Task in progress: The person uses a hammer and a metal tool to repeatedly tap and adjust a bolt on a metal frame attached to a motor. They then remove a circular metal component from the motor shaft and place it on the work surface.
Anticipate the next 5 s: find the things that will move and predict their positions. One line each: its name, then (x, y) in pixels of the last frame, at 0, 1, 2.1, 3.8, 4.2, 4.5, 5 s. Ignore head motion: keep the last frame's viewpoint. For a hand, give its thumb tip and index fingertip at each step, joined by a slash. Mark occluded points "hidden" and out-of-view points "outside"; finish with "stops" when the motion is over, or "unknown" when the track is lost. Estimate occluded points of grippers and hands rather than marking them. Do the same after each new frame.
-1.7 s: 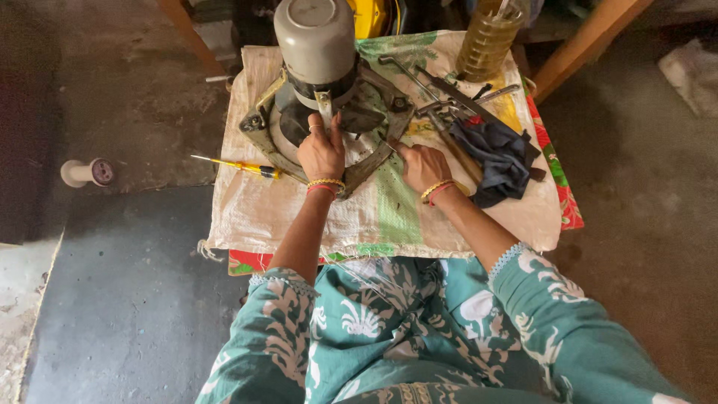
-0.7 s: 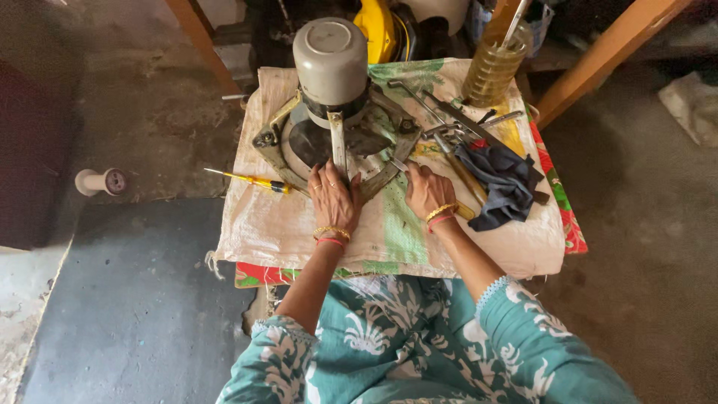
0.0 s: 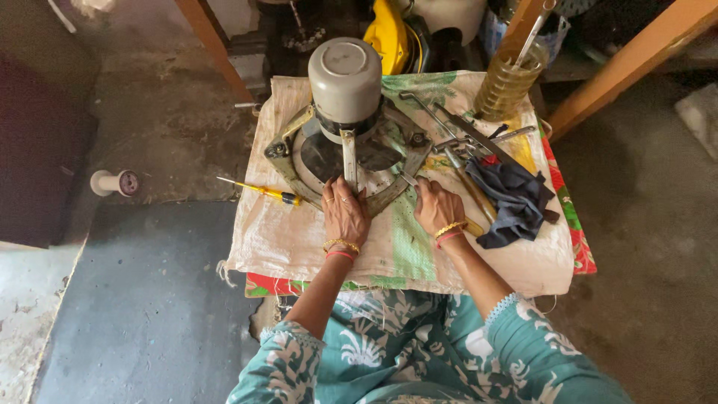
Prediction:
round metal stator with shaft: (304, 39) (304, 39) (304, 39) (283, 54) (325, 108) (419, 209) (395, 200)
knife with yellowish handle: (440, 204) (451, 189) (437, 179) stops
left hand: (363, 192)/(343, 174) (357, 186)/(338, 165) (280, 30)/(274, 27) (273, 18)/(273, 22) (298, 31)/(296, 40) (421, 143)/(419, 165) (396, 174)/(399, 179)
right hand: (421, 192)/(422, 185) (420, 187)/(423, 177) (414, 184)/(427, 165) (439, 232)/(456, 207) (454, 192)/(469, 175) (489, 168)/(444, 170) (457, 178)/(453, 190)

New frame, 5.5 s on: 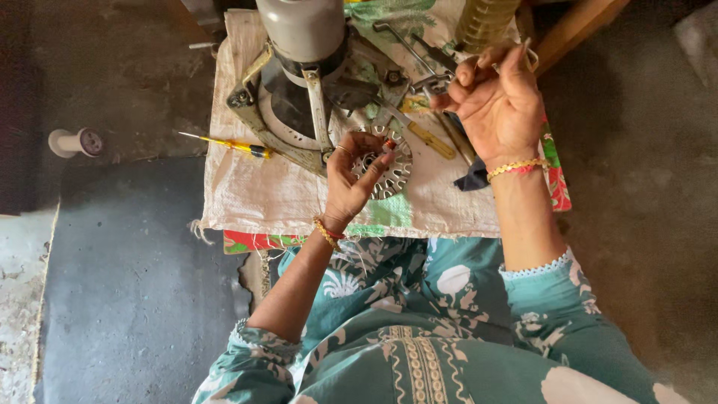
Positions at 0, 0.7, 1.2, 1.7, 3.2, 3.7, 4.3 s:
left hand: (386, 157)/(377, 147) (373, 111)/(366, 137) (396, 114)/(391, 133) (406, 174)/(393, 149) (412, 145)/(394, 109) (398, 152)/(397, 153) (188, 273)/(186, 270)
right hand: (523, 50)/(486, 66) (398, 132)/(414, 146) (409, 117)/(412, 120) (404, 174)/(418, 184) (482, 195)/(467, 215) (434, 141)/(406, 141) (446, 137)/(440, 146)

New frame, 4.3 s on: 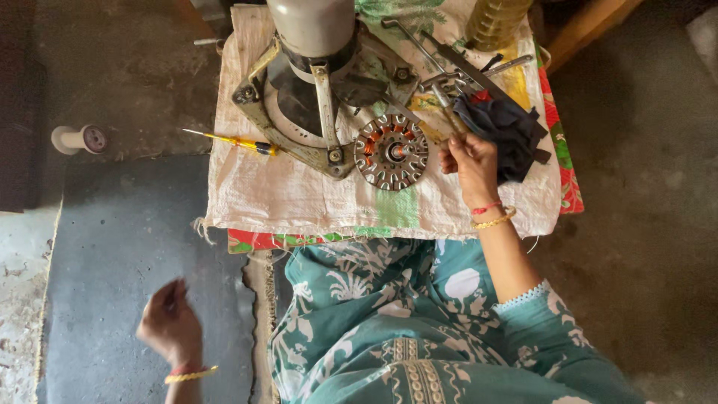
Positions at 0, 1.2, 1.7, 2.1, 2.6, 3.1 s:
round metal stator with shaft: (390, 151) (378, 156) (416, 79) (430, 39) (423, 42) (423, 42)
black fan blades: (322, 92) (322, 92) (313, 74) (314, 82) (307, 94) (307, 94)
left hand: (185, 276)/(184, 272) (373, 156)/(361, 120) (337, 127)/(304, 96) (336, 123)/(307, 96) (338, 107)/(301, 75) (339, 113)/(299, 81)
right hand: (451, 136)/(445, 145) (379, 161)/(377, 138) (420, 55)/(432, 58) (440, 20)/(444, 11) (331, 94)/(351, 33) (331, 101)/(353, 38)

